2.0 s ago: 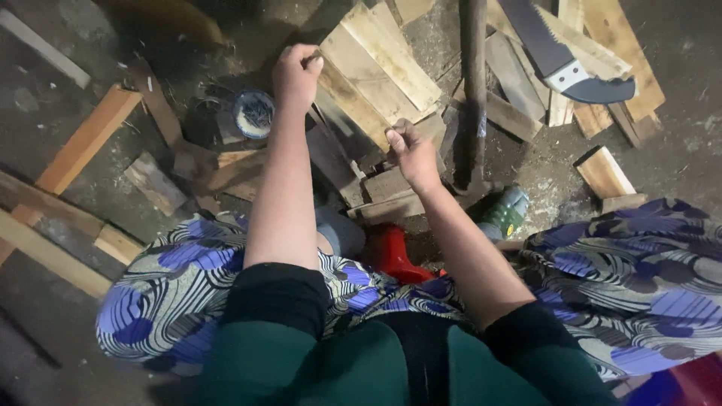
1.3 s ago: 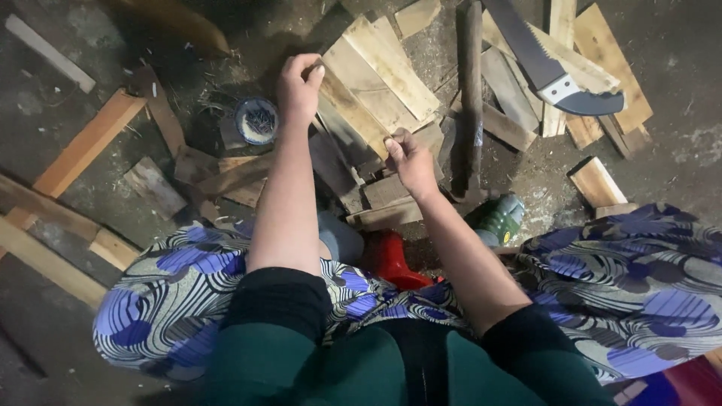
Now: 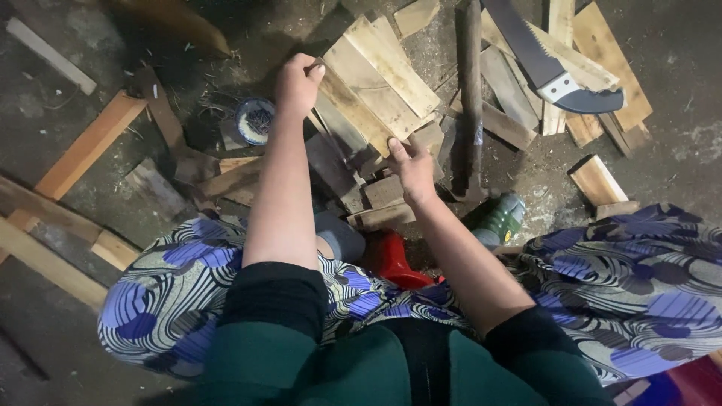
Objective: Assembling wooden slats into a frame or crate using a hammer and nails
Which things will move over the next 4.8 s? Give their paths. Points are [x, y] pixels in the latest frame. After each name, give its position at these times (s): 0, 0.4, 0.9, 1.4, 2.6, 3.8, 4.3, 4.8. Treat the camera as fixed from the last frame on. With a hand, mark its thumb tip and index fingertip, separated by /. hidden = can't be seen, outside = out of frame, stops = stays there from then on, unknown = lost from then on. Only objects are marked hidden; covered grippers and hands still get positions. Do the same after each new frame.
wooden slat: [355, 108] [353, 107] [361, 100] stops
partly built wooden crate: [375, 83] [361, 81] stops
wooden-handled hammer: [474, 105] [474, 105] [474, 105] [477, 95] [513, 206] [446, 184] [445, 185] [457, 170]
left hand: [319, 67]/[316, 63] [302, 80]/[294, 80] [309, 104]/[301, 107] [309, 100]/[302, 106] stops
right hand: [392, 138]/[412, 134] [398, 112]/[413, 99] [405, 82]/[409, 78] [457, 139]/[488, 132] [513, 165]/[496, 171] [423, 157]/[445, 146] [425, 158]/[443, 151] [436, 147]/[457, 140]

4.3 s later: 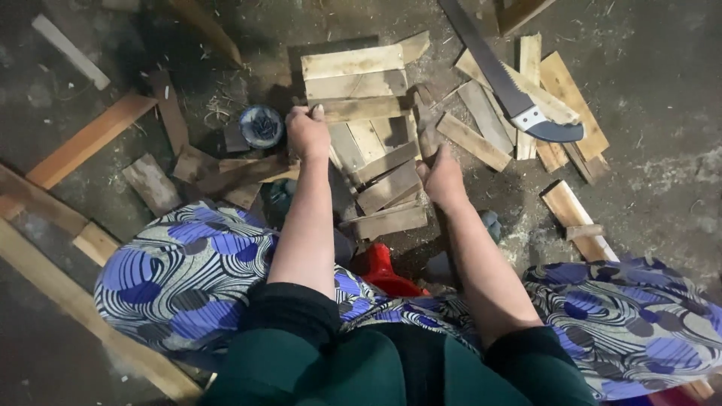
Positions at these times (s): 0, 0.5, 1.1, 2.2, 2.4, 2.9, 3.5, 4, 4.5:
wooden slat: [359, 108] [359, 110] [346, 102] [347, 101] [360, 101] [386, 98] [398, 118] [392, 117] [366, 114]
wooden-handled hammer: [437, 180] [447, 167] [467, 173] [466, 176] [466, 176] [470, 160] [458, 154] [442, 182] [439, 179]
left hand: [318, 107]/[308, 112] [317, 107]/[308, 112] [303, 108]/[302, 118] [300, 108]/[298, 115] [327, 106]/[318, 113] [353, 127]/[349, 124] [364, 134]/[363, 130] [381, 136]/[378, 124] [370, 129]/[362, 130]
right hand: [418, 163]/[433, 158] [427, 153]/[446, 149] [454, 161]/[466, 159] [452, 165]/[469, 156] [450, 165]/[466, 159] [449, 146]/[459, 141] [449, 133]/[461, 120] [429, 156]/[428, 157] [410, 176]/[441, 131]

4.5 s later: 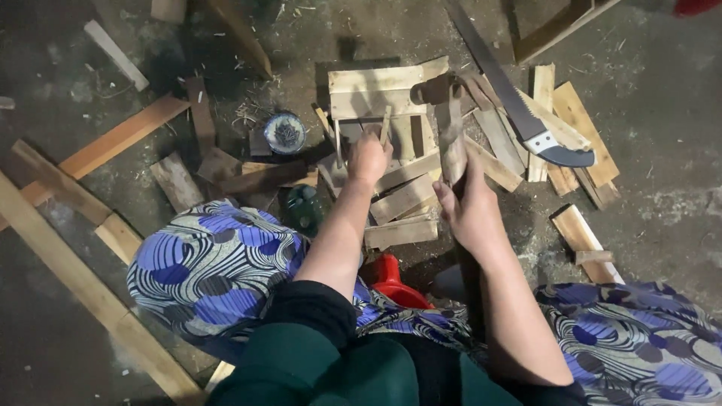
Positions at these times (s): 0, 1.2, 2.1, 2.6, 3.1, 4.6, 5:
wooden-handled hammer: [458, 186] [452, 197] [507, 193] [501, 194] [497, 194] [457, 182] [458, 179]
left hand: [387, 143]/[379, 144] [383, 143]/[373, 142] [404, 125]/[378, 127] [405, 130]/[382, 126] [400, 132]/[382, 126] [401, 137]/[379, 132] [398, 140]/[378, 129]
right hand: [428, 184]/[459, 145] [429, 201]/[456, 171] [484, 171]/[506, 163] [486, 171]/[505, 161] [480, 172]/[500, 164] [441, 181]/[464, 161] [442, 177]/[464, 162]

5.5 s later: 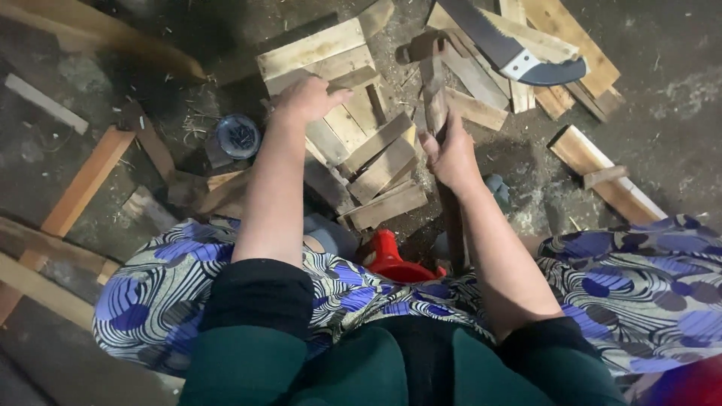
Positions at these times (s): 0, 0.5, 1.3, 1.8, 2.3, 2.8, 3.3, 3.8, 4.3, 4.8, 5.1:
wooden slat: [333, 89] [339, 94] [339, 95] [340, 96] [338, 99] [337, 97] [338, 95] [339, 95] [335, 98] [328, 105] [325, 103]
wooden-handled hammer: [440, 138] [436, 141] [432, 141] [429, 142] [425, 141] [422, 135] [424, 133] [417, 147] [418, 146] [420, 143] [413, 146]
left hand: [351, 92]/[328, 92] [358, 101]/[337, 100] [356, 105]/[335, 105] [359, 106]/[337, 108] [356, 108]/[333, 110] [356, 108]/[334, 107] [357, 106]/[333, 104] [352, 108]/[335, 102] [354, 110]/[335, 100] [334, 120]/[295, 90] [319, 118]/[274, 94]
right hand: [425, 129]/[443, 110] [424, 134]/[438, 122] [415, 139]/[433, 116] [410, 142]/[428, 129] [407, 148]/[425, 123] [405, 142]/[425, 115] [407, 139]/[427, 114] [399, 152]/[415, 125] [399, 149]/[417, 127] [404, 146]/[419, 116] [397, 151]/[411, 121]

